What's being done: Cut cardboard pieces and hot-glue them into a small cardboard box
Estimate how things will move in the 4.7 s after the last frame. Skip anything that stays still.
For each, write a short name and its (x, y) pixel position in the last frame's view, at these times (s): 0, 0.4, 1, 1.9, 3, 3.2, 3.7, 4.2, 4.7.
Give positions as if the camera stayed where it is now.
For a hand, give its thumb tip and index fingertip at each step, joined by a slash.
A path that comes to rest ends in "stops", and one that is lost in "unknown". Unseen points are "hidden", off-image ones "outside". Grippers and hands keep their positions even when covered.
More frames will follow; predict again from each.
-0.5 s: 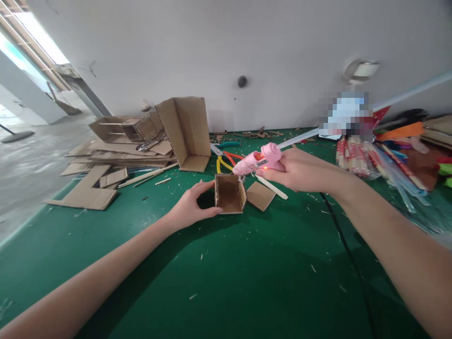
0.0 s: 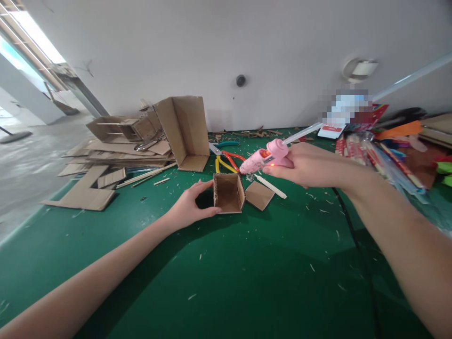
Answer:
right hand: (267, 171)/(284, 177) (258, 169)/(284, 172) (257, 171)/(283, 175) (267, 172)/(281, 178) (263, 172)/(282, 178) (267, 172)/(282, 179) (263, 167)/(287, 178) stops

